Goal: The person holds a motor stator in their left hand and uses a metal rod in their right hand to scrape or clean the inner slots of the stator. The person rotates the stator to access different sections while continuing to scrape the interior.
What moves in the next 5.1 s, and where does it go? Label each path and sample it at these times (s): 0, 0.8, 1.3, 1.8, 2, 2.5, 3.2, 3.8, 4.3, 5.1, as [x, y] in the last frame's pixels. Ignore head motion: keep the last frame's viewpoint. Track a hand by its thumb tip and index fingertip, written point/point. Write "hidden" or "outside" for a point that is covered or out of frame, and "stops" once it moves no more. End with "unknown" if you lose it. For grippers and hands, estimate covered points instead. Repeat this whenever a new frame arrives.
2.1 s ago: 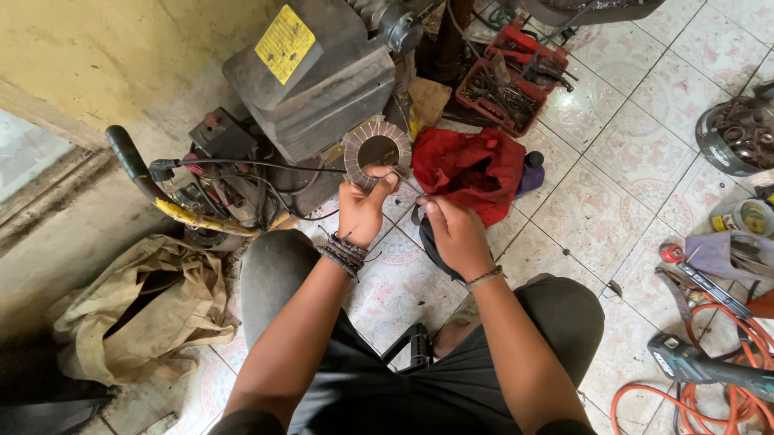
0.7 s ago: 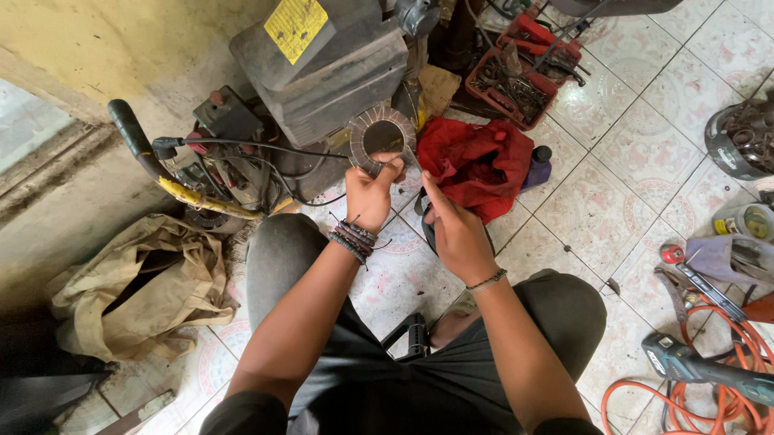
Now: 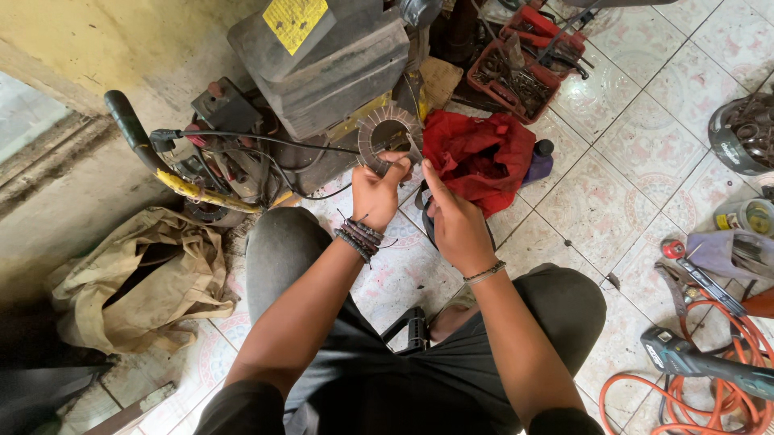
ring-shaped slotted motor stator: [389, 139] [382, 134] [390, 141] [399, 147] [391, 140] [394, 141] [385, 137] [392, 141] [357, 114] [382, 126]
left hand: [408, 159]/[411, 154] [399, 156]/[402, 151] [407, 160]/[412, 154] [411, 171]/[416, 167] [409, 162]/[413, 157] [412, 164]/[417, 159] [400, 156]/[404, 154] [409, 162]/[413, 159] [376, 137]/[378, 132] [398, 152]/[399, 146]

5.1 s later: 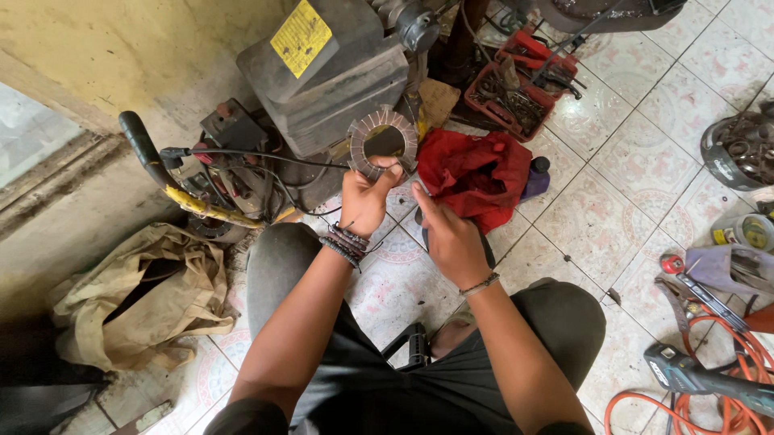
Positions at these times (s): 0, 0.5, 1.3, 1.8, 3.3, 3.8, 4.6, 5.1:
thin flat metal rod: [409, 174] [477, 161] [418, 169] [419, 170] [449, 160] [426, 180] [442, 175] [423, 171]
right hand: [433, 218]/[414, 187] [483, 203]/[482, 162] [442, 220]/[427, 184] [444, 222]/[426, 183] [475, 208]/[458, 172] [461, 214]/[440, 187] [470, 208]/[455, 178] [453, 218]/[433, 181]

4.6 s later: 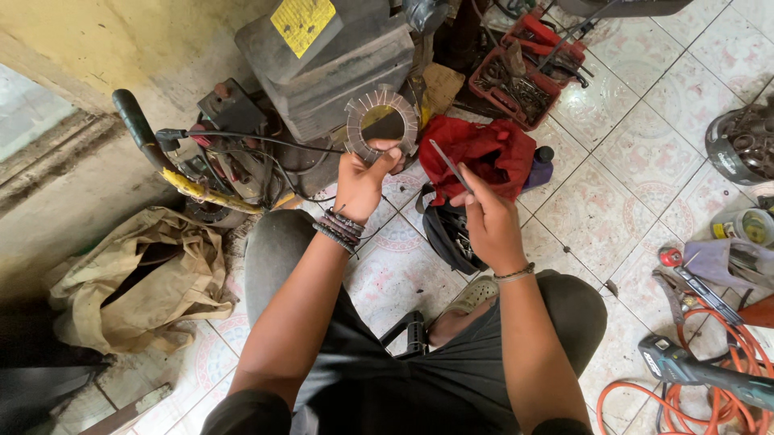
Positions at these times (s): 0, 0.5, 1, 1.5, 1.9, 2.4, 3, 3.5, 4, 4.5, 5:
thin flat metal rod: [447, 162] [428, 157] [426, 158] [424, 157] [425, 156] [421, 157] stops
right hand: [475, 197]/[461, 166] [457, 207]/[438, 168] [455, 207]/[435, 169] [454, 206]/[434, 168] [450, 204]/[431, 166] [451, 206]/[429, 170] stops

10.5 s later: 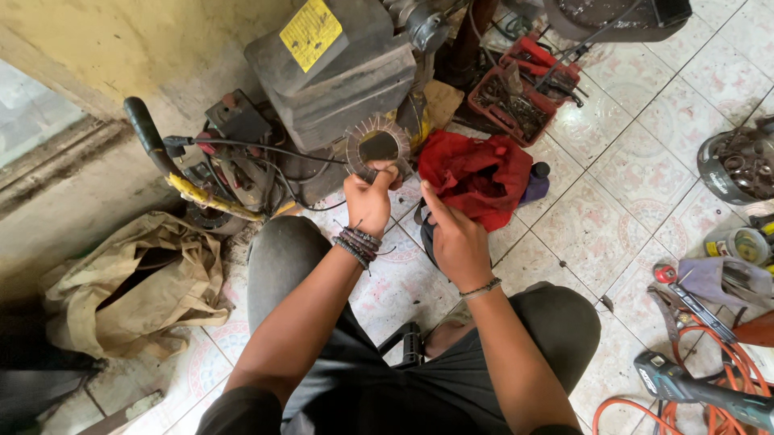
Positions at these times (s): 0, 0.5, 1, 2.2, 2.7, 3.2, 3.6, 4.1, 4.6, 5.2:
ring-shaped slotted motor stator: [377, 150] [375, 141] [403, 154] [383, 144] [381, 146] [378, 145] [382, 151] [373, 146] [373, 147] [382, 150]
thin flat metal rod: [415, 173] [423, 169] [436, 169] [421, 172] [419, 173] stops
right hand: [442, 219]/[420, 182] [453, 219]/[434, 183] [462, 209]/[447, 182] [447, 220]/[430, 185] [448, 221]/[429, 185] [445, 220]/[425, 184] stops

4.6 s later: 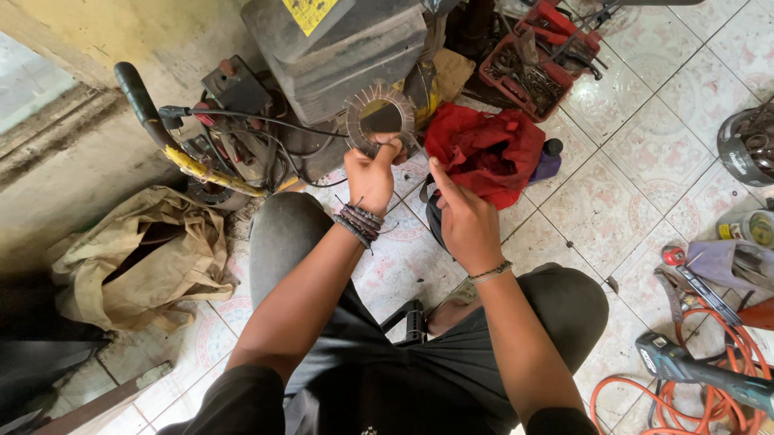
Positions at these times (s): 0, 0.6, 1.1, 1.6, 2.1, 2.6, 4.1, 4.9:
ring-shaped slotted motor stator: [380, 120] [389, 123] [377, 117] [398, 118] [396, 119] [394, 120] [394, 127] [382, 122]
thin flat metal rod: [423, 149] [423, 145] [423, 149] [448, 140] [430, 146] [448, 139] [424, 144] [424, 151]
right hand: [450, 198]/[429, 163] [451, 197]/[429, 160] [451, 199]/[431, 164] [471, 189]/[460, 156] [460, 188]/[442, 158] [468, 190]/[459, 152] [451, 196]/[432, 158] [450, 199]/[430, 163]

